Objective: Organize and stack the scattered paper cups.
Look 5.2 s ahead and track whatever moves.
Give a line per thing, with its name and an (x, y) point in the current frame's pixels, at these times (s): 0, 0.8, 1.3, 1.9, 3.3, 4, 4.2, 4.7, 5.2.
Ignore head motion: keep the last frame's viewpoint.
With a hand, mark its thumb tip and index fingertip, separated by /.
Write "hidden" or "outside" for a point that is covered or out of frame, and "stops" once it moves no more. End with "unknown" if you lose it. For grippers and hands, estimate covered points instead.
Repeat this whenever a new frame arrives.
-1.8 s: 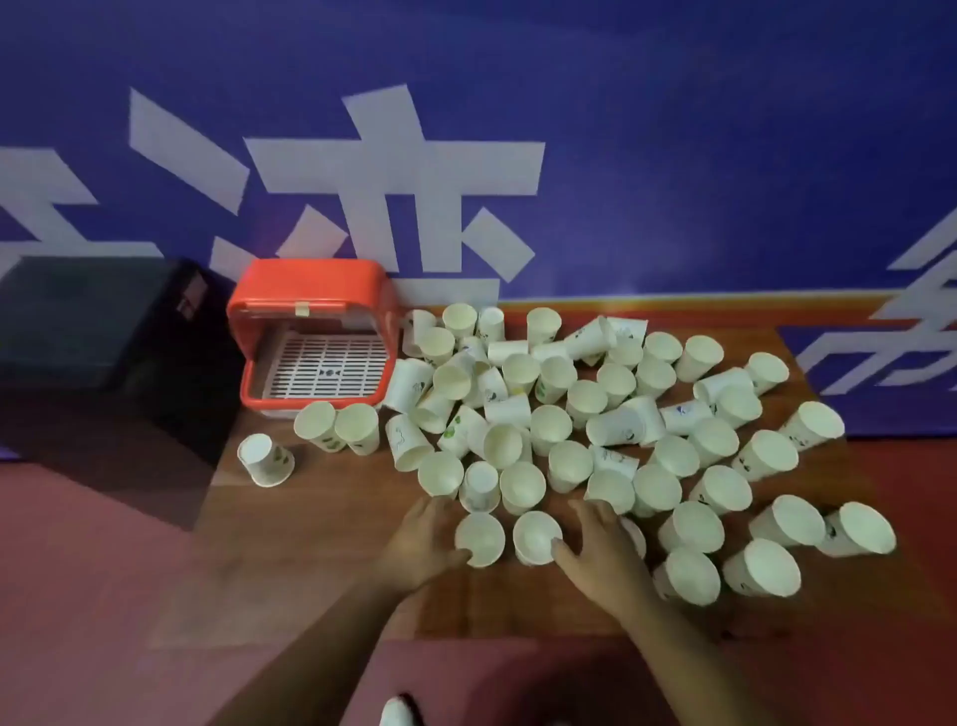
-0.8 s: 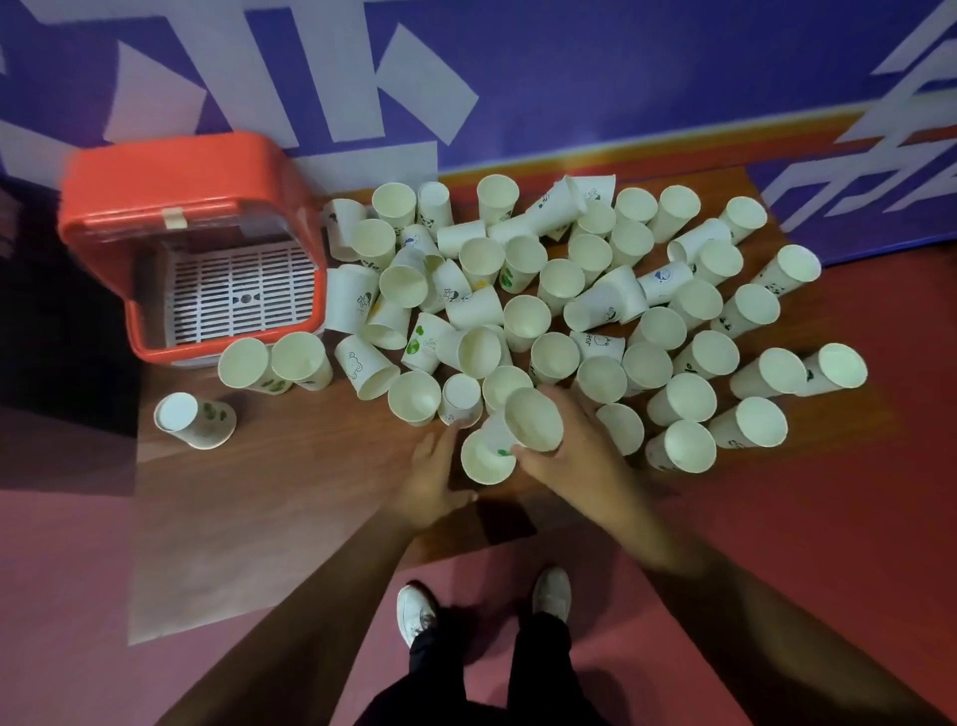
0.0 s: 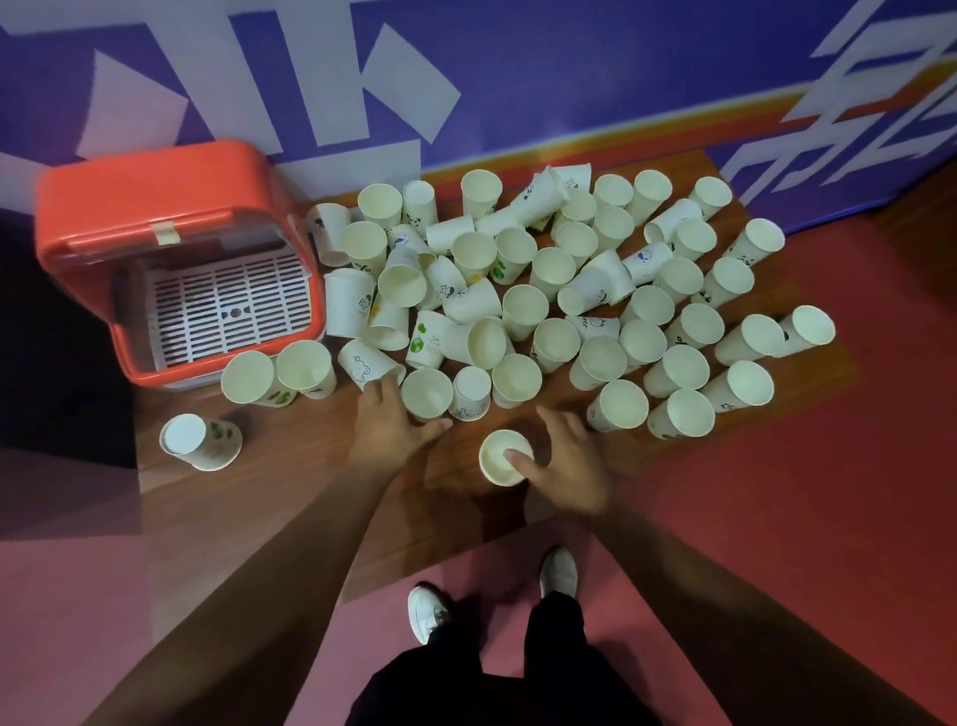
white paper cup: (426, 394) (438, 408) (506, 436) (511, 453) hidden hidden hidden hidden hidden
white paper cup: (516, 380) (508, 382) (540, 385) (550, 406) (514, 460) (514, 460) hidden hidden hidden
paper cup with cartoon drawing: (471, 392) (471, 392) (471, 392) (471, 392) (459, 406) (419, 411) (417, 413) (497, 416) (536, 444)
white paper cup: (556, 343) (556, 343) (556, 343) (556, 343) (555, 340) (527, 406) (522, 439) (519, 468) hidden
left hand: (449, 423)/(396, 373) (457, 435)/(416, 399) (524, 469)/(498, 427) (521, 485)/(486, 420) (469, 419)/(444, 392) (394, 406)/(390, 407) (389, 421)/(384, 422) (471, 428)/(465, 416) (464, 368)/(439, 381)
right hand: (506, 454)/(540, 404) (504, 410)/(516, 363) (522, 404)/(539, 364) (543, 432)/(553, 372) (563, 367)/(561, 356) (534, 426)/(548, 425) (516, 465)/(514, 423) (533, 395)/(529, 381) (525, 470)/(531, 400)

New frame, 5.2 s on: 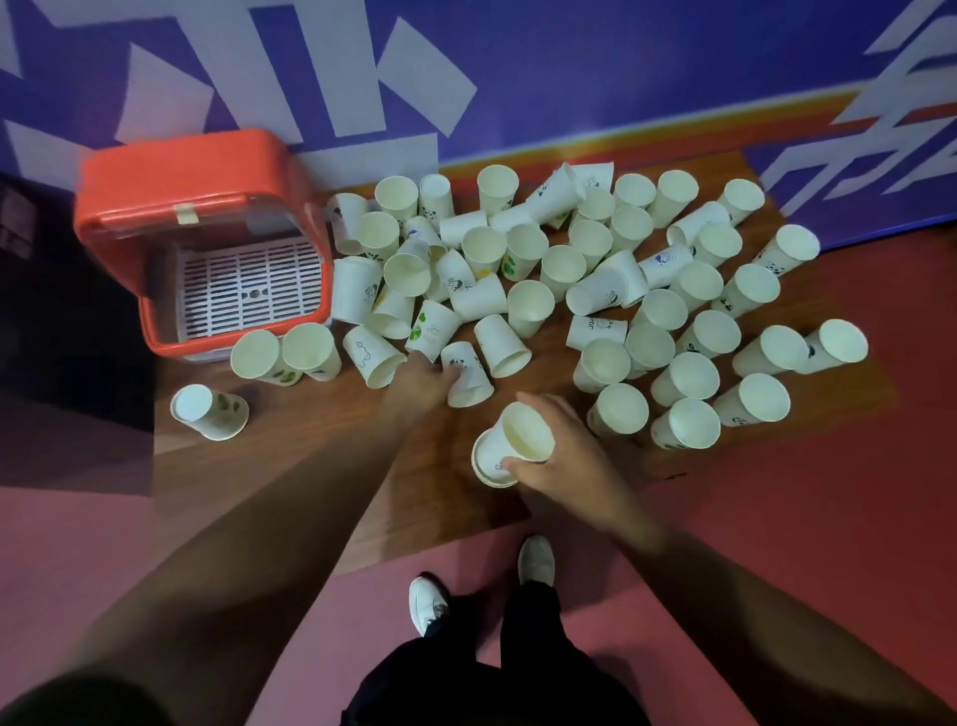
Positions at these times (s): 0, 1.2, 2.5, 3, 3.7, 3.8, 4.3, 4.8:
white paper cup (stack base): (493, 463) (493, 463) (511, 412) stops
paper cup with panda print: (467, 374) (441, 339) (532, 400) hidden hidden hidden hidden hidden
white paper cup: (501, 346) (502, 338) (559, 357) (506, 410) (509, 420) (509, 420) (509, 420) hidden
paper cup with line drawing: (374, 356) (374, 356) (374, 356) (374, 356) (386, 359) (385, 357) (403, 358) (430, 341)
white paper cup: (529, 307) (529, 307) (529, 307) (529, 307) (524, 287) (525, 290) (523, 298) (524, 383)
left hand: (460, 360)/(436, 371) (438, 371)/(410, 359) (530, 439)/(500, 362) (406, 410)/(390, 397) (365, 372)/(396, 345) (371, 371)/(402, 351) (410, 378)/(402, 334) (451, 346)/(410, 305)
right hand: (503, 464)/(516, 395) (487, 349)/(526, 327) (572, 360)/(590, 338) (509, 434)/(500, 376) (529, 312)/(535, 288) (528, 313)/(533, 287) (525, 314)/(532, 311) (521, 408)/(532, 340)

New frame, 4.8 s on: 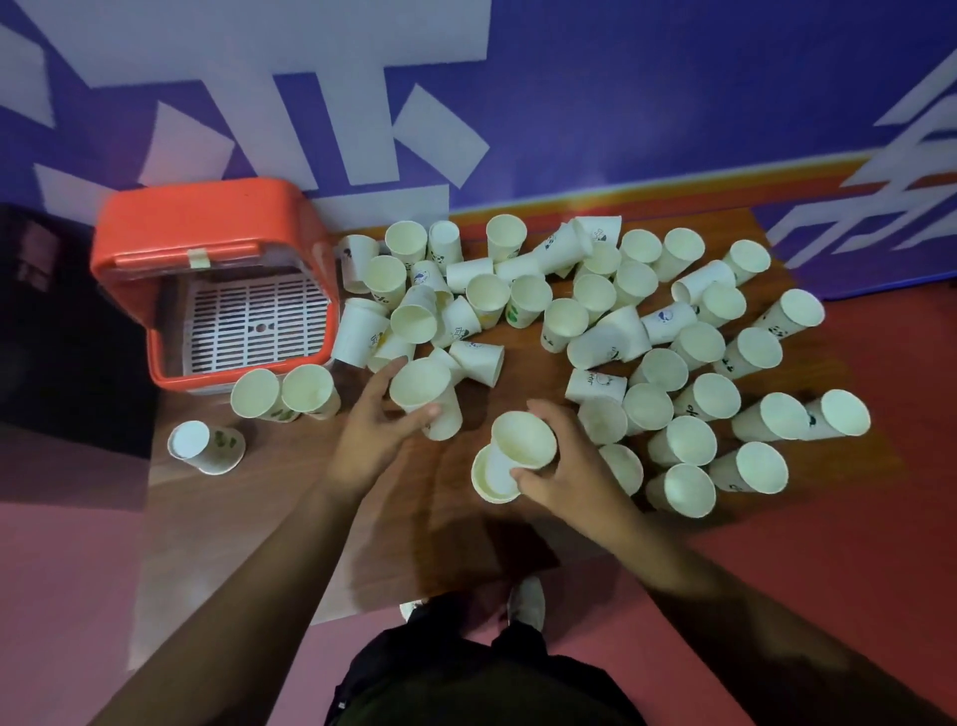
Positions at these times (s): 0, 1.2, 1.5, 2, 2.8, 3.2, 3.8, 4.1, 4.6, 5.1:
white paper cup (stack base): (496, 475) (503, 476) (522, 475) stops
paper cup with line drawing: (426, 395) (504, 475) (522, 472) hidden hidden hidden hidden hidden hidden hidden
white paper cup: (621, 469) (610, 471) (604, 463) (548, 456) (527, 480) (527, 480) (527, 480) (527, 480) hidden hidden
white paper cup: (603, 421) (603, 421) (603, 421) (603, 421) (603, 421) (625, 422) (633, 412) (595, 402) (537, 484) hidden
white paper cup: (682, 491) (682, 491) (682, 491) (682, 491) (682, 491) (683, 487) (671, 485) (651, 446) (605, 426) (543, 465)
left hand: (445, 408)/(409, 360) (519, 516)/(504, 451) (533, 519)/(517, 432) (497, 465)/(516, 447) (526, 446)/(524, 409) (612, 454)/(597, 379) (612, 441)/(611, 401) (572, 421)/(575, 369) (536, 519)/(527, 443) (500, 523)/(481, 446)
right hand: (512, 475)/(527, 405) (623, 509)/(624, 509) (607, 487)/(617, 485) (538, 484)/(549, 448) (623, 481)/(648, 458) (655, 495)/(719, 486) (655, 497)/(692, 477) (639, 465)/(672, 438) (595, 451)/(624, 416) (545, 503)/(558, 439)

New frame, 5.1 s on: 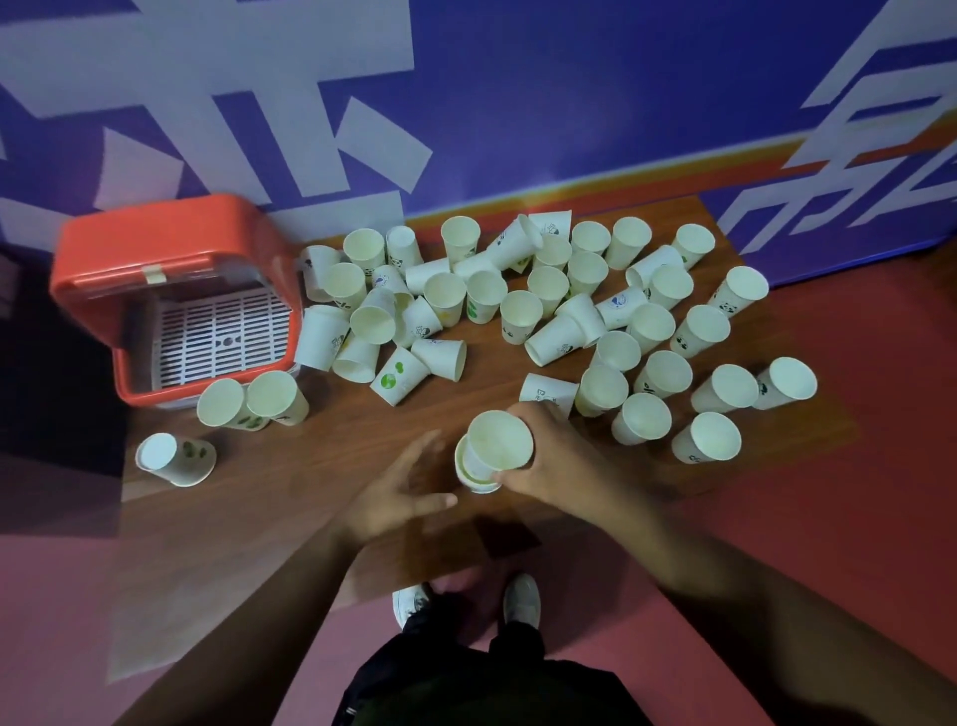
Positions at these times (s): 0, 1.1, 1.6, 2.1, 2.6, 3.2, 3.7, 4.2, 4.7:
white paper cup (stack base): (477, 469) (518, 428) (528, 439) (576, 430) (596, 443) (578, 430) (529, 425) (505, 425) (459, 422)
white paper cup: (641, 419) (640, 415) (634, 414) (610, 389) hidden hidden hidden hidden hidden
paper cup with panda print: (707, 439) (707, 439) (707, 439) (707, 439) (701, 437) (639, 384) hidden hidden hidden
white paper cup: (601, 389) (601, 389) (601, 389) (601, 389) (601, 389) (601, 389) (600, 390) (595, 331) (478, 370)
left hand: (457, 503)/(440, 434) (524, 432)/(515, 404) (543, 452)/(523, 414) (591, 450)/(578, 406) (609, 462)/(591, 421) (592, 456)/(576, 407) (548, 444)/(516, 413) (517, 451)/(492, 417) (480, 455)/(446, 412)
right hand: (495, 478)/(506, 418) (634, 436)/(638, 425) (668, 409)/(662, 411) (635, 404)/(627, 400) (682, 443)/(729, 422) (669, 363)/(664, 361) (606, 414)/(611, 393) (616, 346)/(613, 345) (499, 368)/(488, 364)

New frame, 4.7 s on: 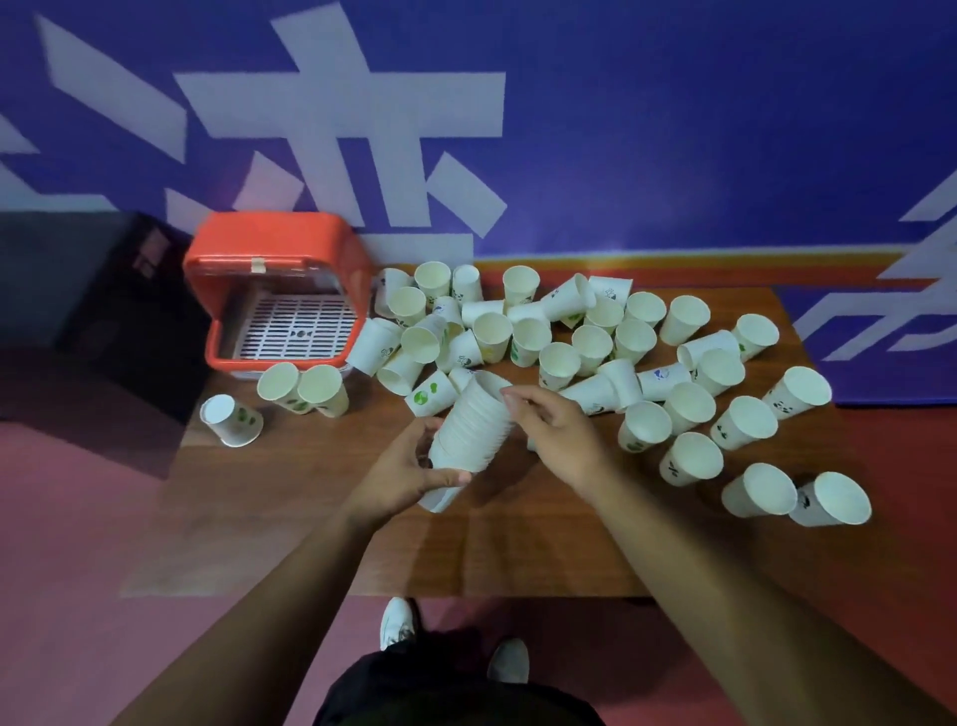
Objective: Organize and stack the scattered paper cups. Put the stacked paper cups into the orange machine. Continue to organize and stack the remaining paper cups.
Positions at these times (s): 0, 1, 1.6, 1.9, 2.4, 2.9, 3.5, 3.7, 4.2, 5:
white paper cup (stack base): (464, 445) (251, 316) (234, 311) (241, 310) (256, 303) stops
paper cup with green print: (230, 419) (230, 419) (230, 419) (230, 419) (230, 419) (230, 419) (235, 421) (222, 416) (204, 363) (257, 390)
left hand: (472, 479)/(455, 432) (241, 353)/(226, 296) (209, 317)/(219, 291) (219, 313)/(224, 291) (227, 298)/(232, 288) (217, 316)/(223, 311) (230, 432)/(231, 411) (218, 420)/(218, 405) (180, 362)/(192, 359) (248, 405)/(249, 370)
right hand: (506, 400)/(499, 396) (241, 311)/(252, 280) (211, 305)/(230, 284) (220, 304)/(224, 288) (254, 297)/(258, 296) (251, 309)/(266, 303) (263, 404)/(267, 360) (260, 413)/(265, 367) (209, 342)/(223, 334) (282, 400)/(310, 359)

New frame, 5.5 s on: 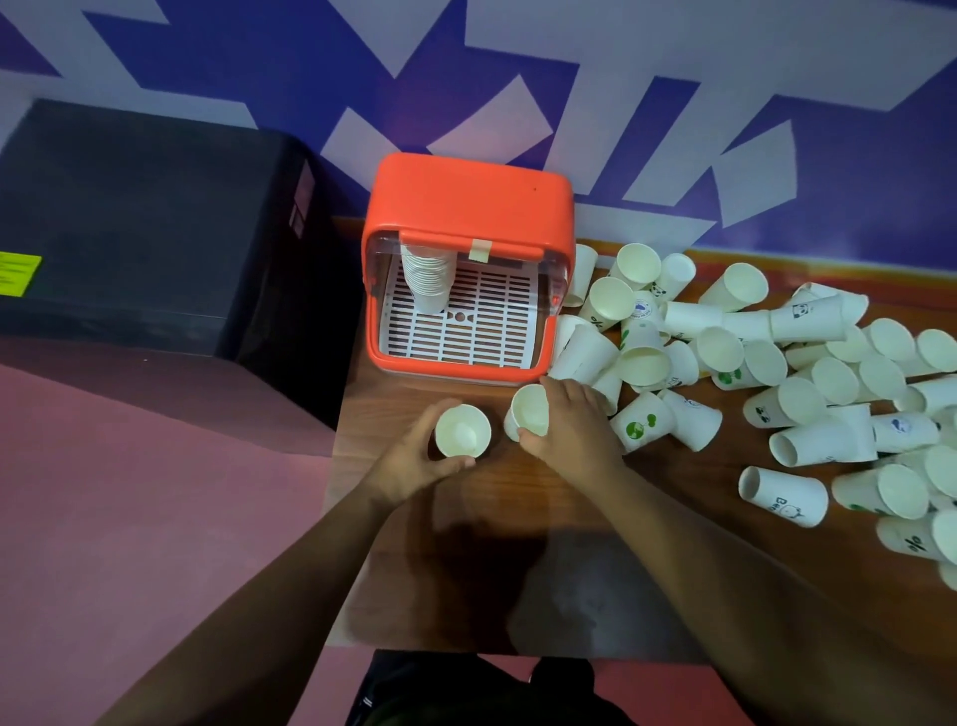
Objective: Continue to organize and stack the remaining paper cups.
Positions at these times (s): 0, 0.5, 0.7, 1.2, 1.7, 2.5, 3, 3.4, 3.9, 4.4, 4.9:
paper cup with green print: (462, 431) (481, 440) hidden hidden hidden hidden hidden hidden hidden hidden hidden
paper cup with green print (stack base): (462, 434) (483, 443) (487, 455) (564, 496) (582, 487) (616, 467) (656, 482) (638, 484) (616, 476) (594, 461) (584, 462)
white paper cup: (529, 413) (516, 422) (515, 444) (584, 479) hidden hidden hidden hidden hidden hidden hidden
paper cup with green leaf print: (640, 422) (640, 422) (640, 422) (640, 422) (632, 429) (669, 444) hidden hidden hidden hidden hidden
paper cup with black lettering: (783, 495) (783, 495) (783, 495) (783, 495) (783, 495) (783, 495) (785, 493) (750, 466) (683, 447) hidden hidden
left hand: (473, 466)/(461, 407) (495, 481)/(487, 420) (486, 490)/(495, 431) (576, 513)/(572, 455) (624, 500)/(588, 454) (659, 488)/(645, 432) (700, 506)/(682, 451) (681, 506)/(671, 456) (660, 500)/(646, 442) (635, 489)/(612, 430) (614, 485)/(602, 434)
right hand: (519, 426)/(543, 375) (519, 428)/(533, 377) (511, 470)/(522, 407) (580, 484)/(598, 446) (656, 425)/(663, 426) (696, 454)/(687, 451) (819, 487)/(839, 496) (796, 485)/(796, 491) (723, 471)/(736, 491) (693, 431)/(710, 431) (713, 435)/(710, 433)

